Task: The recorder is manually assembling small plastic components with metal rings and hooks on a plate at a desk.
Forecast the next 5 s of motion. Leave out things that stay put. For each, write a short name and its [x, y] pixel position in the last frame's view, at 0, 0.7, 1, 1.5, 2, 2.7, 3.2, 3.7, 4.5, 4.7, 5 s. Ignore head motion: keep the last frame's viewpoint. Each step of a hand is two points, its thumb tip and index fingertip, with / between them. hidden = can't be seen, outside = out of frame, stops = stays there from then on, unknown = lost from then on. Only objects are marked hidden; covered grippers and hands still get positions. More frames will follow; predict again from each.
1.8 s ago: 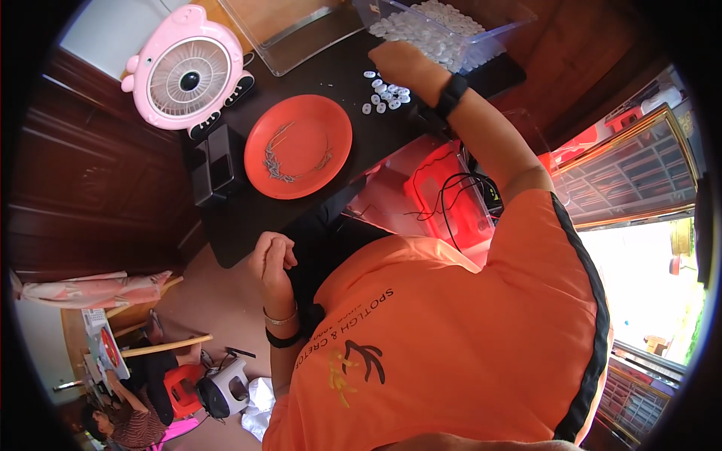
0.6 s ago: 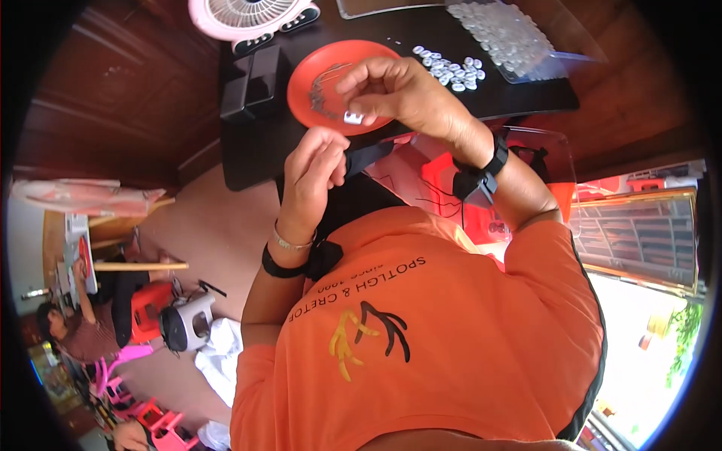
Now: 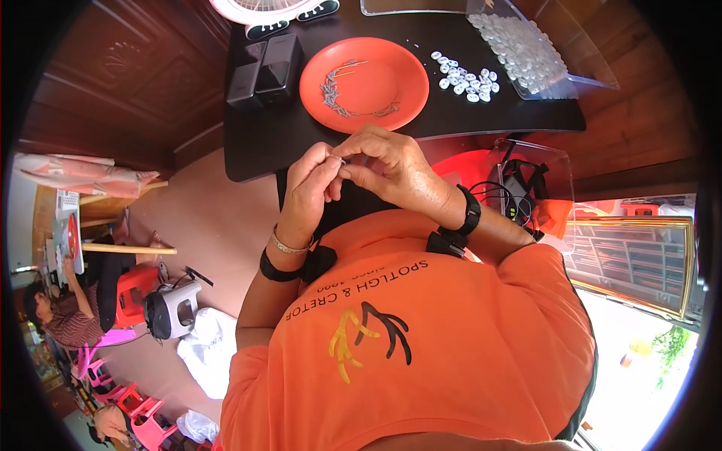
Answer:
white plastic cord-lock insert: [340, 161] [324, 160] [312, 160] [311, 161] [310, 161] [315, 158] [322, 160] [319, 148] [323, 159] [325, 162] [326, 166]
left hand: [332, 156]/[337, 173] [318, 157]/[325, 169] [306, 158]/[312, 171] unknown
right hand: [346, 173]/[339, 155] [337, 165]/[334, 156] [338, 98]/[336, 88] [336, 91]/[343, 86] [362, 90]/[359, 89] [370, 109]/[367, 105] [366, 107]/[363, 105] [362, 96]/[355, 94] [327, 146]/[328, 152] [325, 149]/[330, 157] [325, 158]/[338, 158]

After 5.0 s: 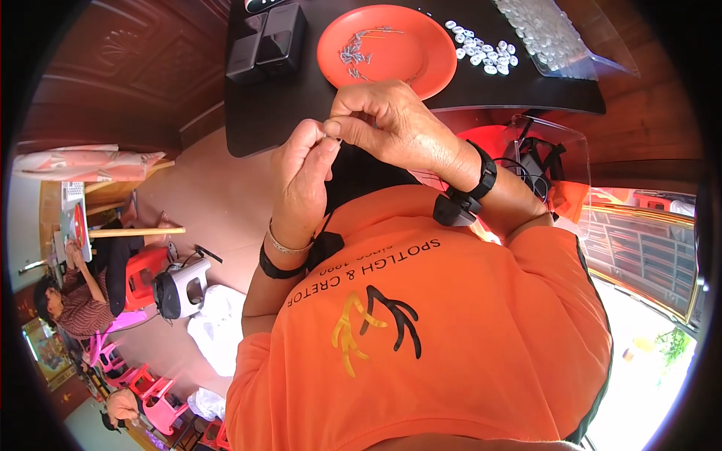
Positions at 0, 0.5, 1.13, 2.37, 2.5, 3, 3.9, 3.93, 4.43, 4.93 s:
white plastic cord-lock insert: [332, 138] [326, 137] [326, 139] [332, 109] [323, 112] [314, 112] [316, 128] [316, 128] [305, 125] [295, 126]
small metal spring: [327, 127] [324, 129] [330, 137] hidden hidden [316, 105] [317, 118] [318, 119] [307, 116] [297, 118]
white oval two-hole cord-lock shell: hidden hidden hidden [445, 15] [444, 14] [419, 29] [323, 101] [325, 100] [314, 108] [322, 103]
left hand: [331, 136]/[331, 152] [324, 138]/[326, 152] [324, 139]/[325, 159] [329, 108]/[341, 111] [316, 110]/[329, 113] [305, 112]/[320, 111] [308, 128]/[325, 130] [307, 128]/[325, 130] [297, 126]/[316, 128] [288, 127]/[301, 134]
right hand: [330, 129]/[345, 130] [331, 129]/[344, 136] [330, 128]/[340, 129] [440, 25]/[446, 20] [438, 26]/[446, 21] [438, 17]/[439, 10] [332, 101]/[319, 92] [333, 99]/[321, 90] [326, 113]/[311, 98] [334, 107]/[318, 93]

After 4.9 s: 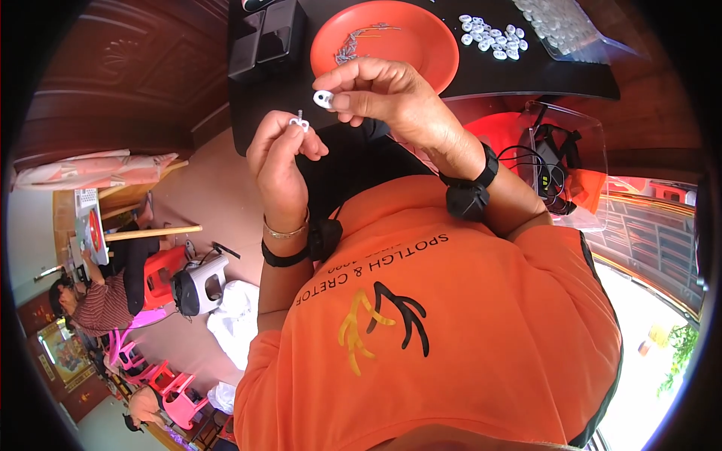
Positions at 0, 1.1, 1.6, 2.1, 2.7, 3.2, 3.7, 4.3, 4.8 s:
white plastic cord-lock insert: [299, 124] hidden [320, 129] [322, 130] [325, 132] [324, 134] [322, 133] [325, 142] [333, 144]
small metal spring: [300, 115] hidden [322, 121] hidden hidden hidden hidden hidden hidden
white oval two-hole cord-lock shell: [324, 99] [322, 109] [325, 110] [325, 112] [322, 120] [322, 121] [322, 124] [324, 133] [331, 138]
right hand: [337, 103]/[319, 89] [332, 112]/[319, 104] [337, 112]/[323, 104] [337, 113]/[322, 104] [332, 120]/[321, 113] [332, 121]/[321, 115] [331, 135]/[319, 122] [330, 156]/[321, 129] [328, 155]/[332, 140]

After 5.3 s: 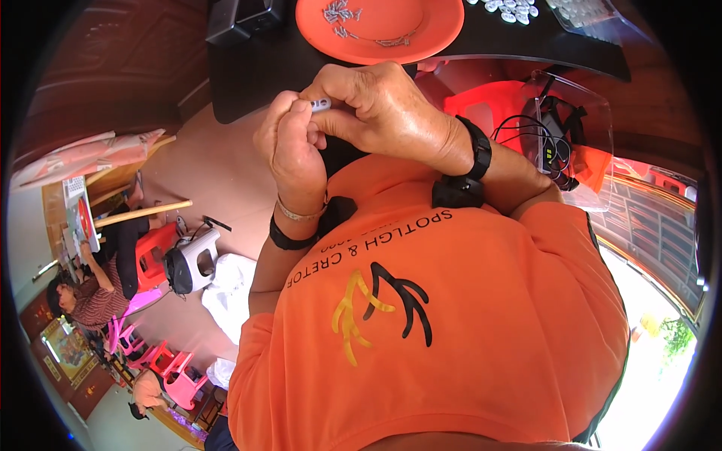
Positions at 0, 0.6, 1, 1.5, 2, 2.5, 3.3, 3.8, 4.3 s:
white oval two-hole cord-lock shell: [319, 105] [320, 100] [323, 95] [323, 104] [318, 95] [318, 100] [337, 84] hidden hidden
left hand: [299, 102]/[307, 126] [299, 97]/[312, 117] [304, 92]/[318, 110] [300, 100]/[319, 113] [297, 93]/[312, 109] [293, 98]/[309, 116] [314, 90]/[325, 112] [287, 68]/[300, 84] [289, 43]/[303, 60]
right hand: [315, 121]/[320, 107] [318, 120]/[319, 99] [321, 118]/[325, 91] [322, 119]/[330, 100] [317, 111]/[323, 95] [316, 117]/[309, 98] [351, 93]/[354, 73] unknown

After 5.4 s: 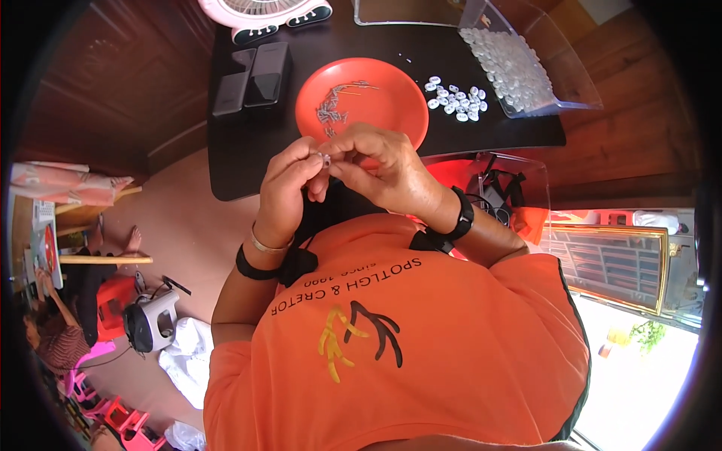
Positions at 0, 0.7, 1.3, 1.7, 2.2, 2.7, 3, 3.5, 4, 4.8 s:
white plastic cord-lock insert: [325, 160] [316, 179] [305, 173] [305, 174] [307, 178] [333, 142] [339, 138] [331, 148] stops
small metal spring: hidden hidden hidden hidden hidden [346, 120] [341, 131] [339, 142] [339, 140] [334, 142]
left hand: [315, 154]/[322, 169] [309, 174]/[322, 188] [299, 171]/[304, 185] [301, 175]/[305, 188] [302, 176]/[306, 190] [329, 143]/[334, 157] [338, 136]/[340, 153] [331, 147]/[327, 165] stops
right hand: [336, 167]/[329, 154] [326, 186]/[327, 176] [336, 127]/[333, 119] [337, 123]/[334, 121] [350, 102]/[343, 98] [354, 111]/[348, 104] [346, 124]/[339, 120] [342, 131]/[335, 129] [342, 129]/[336, 126] [338, 139]/[333, 137]

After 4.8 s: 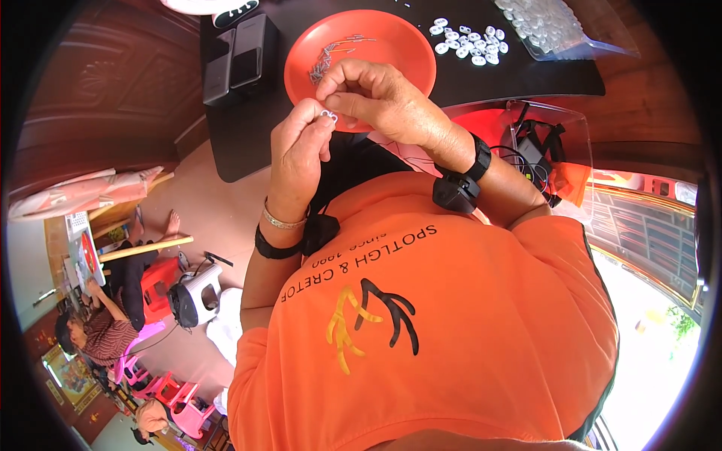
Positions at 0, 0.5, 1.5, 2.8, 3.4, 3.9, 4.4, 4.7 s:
white plastic cord-lock insert: [329, 115] [328, 113] [317, 116] [305, 141] [311, 129] [317, 132] [323, 135] [338, 129]
small metal spring: [325, 107] [323, 107] hidden [309, 136] [314, 123] [320, 126] [326, 129] [341, 123]
white oval two-hole cord-lock shell: hidden hidden hidden hidden [435, 25] [431, 20] [416, 35] [406, 46]
left hand: [326, 116]/[326, 134] [323, 115]/[326, 130] [325, 117]/[326, 133] [298, 140]/[305, 151] [306, 129]/[313, 139] unknown
right hand: [328, 103]/[324, 101] [329, 101]/[325, 101] [337, 120]/[348, 114] [444, 1]/outside [455, 18]/[452, 14] [436, 21]/[427, 16] [430, 19]/[431, 12] [408, 74]/[403, 64]

